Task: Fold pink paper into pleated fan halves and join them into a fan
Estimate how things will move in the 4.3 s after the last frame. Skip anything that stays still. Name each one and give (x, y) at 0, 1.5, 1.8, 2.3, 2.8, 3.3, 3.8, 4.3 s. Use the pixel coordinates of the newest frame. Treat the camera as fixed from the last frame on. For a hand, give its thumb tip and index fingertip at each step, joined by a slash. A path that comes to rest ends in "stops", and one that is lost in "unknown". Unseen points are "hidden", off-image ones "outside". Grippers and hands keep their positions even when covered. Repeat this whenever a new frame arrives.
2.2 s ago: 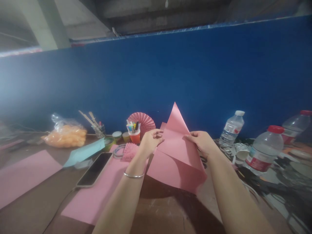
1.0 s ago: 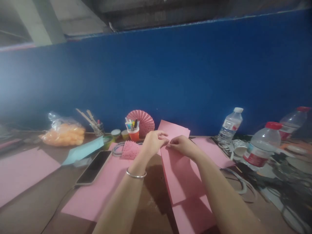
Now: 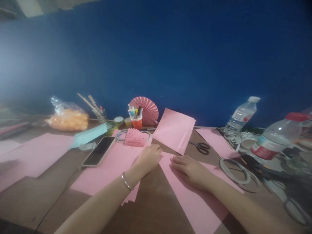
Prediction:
pink paper sheet with diagonal crease: (200, 187) (199, 189) (200, 189) (199, 189) (196, 189) (193, 186) (194, 186) (196, 188)
left hand: (162, 156)/(162, 154) (166, 166)/(165, 150) (168, 167)/(167, 150) (168, 169)/(167, 150) (166, 170)/(165, 150) (157, 156)/(146, 141) (163, 168)/(164, 152) (164, 169)/(163, 151)
right hand: (178, 170)/(170, 164) (178, 190)/(168, 169) (174, 186)/(169, 160) (178, 181)/(175, 156) (204, 183)/(200, 161) (207, 184)/(209, 162) (200, 176)/(204, 163) (175, 181)/(174, 158)

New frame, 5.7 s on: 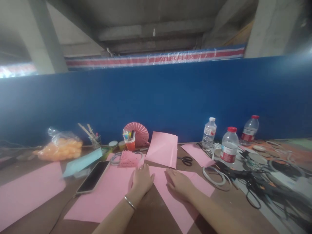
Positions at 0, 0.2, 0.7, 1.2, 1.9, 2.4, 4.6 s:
pink paper sheet with diagonal crease: (181, 193) (181, 193) (183, 194) (176, 178) (158, 142) (160, 164) (165, 156)
small black scissors: (185, 160) (185, 160) (183, 160) (194, 151) (177, 160) (178, 158) (187, 157)
left hand: (154, 173)/(150, 164) (154, 173)/(147, 165) (159, 181)/(159, 169) (151, 171)/(151, 175) (143, 157)/(144, 161) (151, 162)/(155, 162) (137, 156)/(139, 153)
right hand: (171, 183)/(168, 170) (183, 181)/(182, 169) (188, 161)/(187, 162) (197, 154)/(198, 154) (173, 159)/(171, 163) (170, 161)/(173, 164) (190, 144)/(190, 143)

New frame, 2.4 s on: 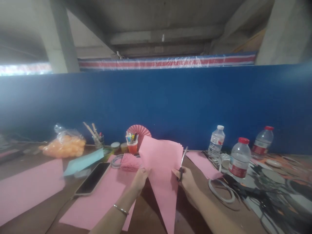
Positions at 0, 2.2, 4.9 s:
pink paper sheet with diagonal crease: (162, 172) (169, 164) (175, 176)
small black scissors: (182, 168) (193, 166) (193, 166)
left hand: (153, 169)/(157, 169) (139, 161)/(141, 158) (154, 182)/(152, 182)
right hand: (173, 170)/(176, 174) (197, 153)/(196, 152) (184, 171)/(186, 158)

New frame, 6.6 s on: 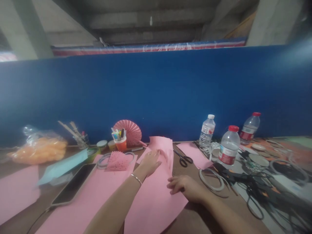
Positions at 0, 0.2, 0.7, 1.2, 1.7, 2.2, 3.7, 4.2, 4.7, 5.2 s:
pink paper sheet with diagonal crease: (156, 194) (156, 194) (163, 177) (165, 183) (164, 176) (167, 172) stops
left hand: (160, 162)/(160, 151) (159, 159)/(160, 149) (136, 180)/(146, 174) (143, 198)/(147, 187) (145, 188)/(147, 176) (148, 185)/(148, 176) (143, 187)/(144, 188) (142, 189)/(144, 190) (141, 194)/(148, 195) (139, 194)/(147, 193)
right hand: (176, 193)/(170, 195) (175, 196)/(170, 195) (177, 176)/(183, 186) (181, 186)/(184, 189) (183, 176)/(185, 176) (158, 198)/(150, 188) (160, 185)/(154, 176) (159, 189)/(153, 183) (160, 196)/(153, 183) (160, 196)/(153, 182)

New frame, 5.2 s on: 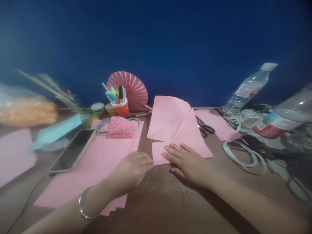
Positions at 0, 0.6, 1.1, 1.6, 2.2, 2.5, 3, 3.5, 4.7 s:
left hand: (147, 168)/(157, 167) (146, 168)/(157, 168) (148, 171)/(161, 168) (156, 164)/(157, 165) (157, 147)/(160, 140) unknown
right hand: (173, 169)/(164, 154) (173, 169)/(163, 154) (173, 168)/(164, 154) (172, 160)/(166, 153) (176, 144)/(176, 144) unknown

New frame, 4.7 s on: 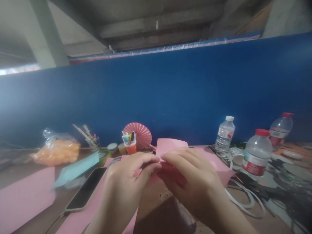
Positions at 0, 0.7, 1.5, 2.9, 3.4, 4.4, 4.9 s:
pink paper sheet with diagonal crease: (171, 170) (168, 155) (166, 152) (170, 193) (169, 193) (169, 193) (173, 189)
left hand: (154, 162)/(157, 161) (130, 140)/(131, 141) (138, 139)/(136, 138) (164, 160)/(162, 156) (162, 158)/(162, 160) (162, 158)/(161, 160) (161, 163)/(161, 156)
right hand: (166, 169)/(163, 163) (189, 142)/(188, 141) (188, 138)/(193, 131) (171, 163)/(166, 160) (169, 163)/(166, 162) (168, 164)/(166, 160) (173, 165)/(168, 166)

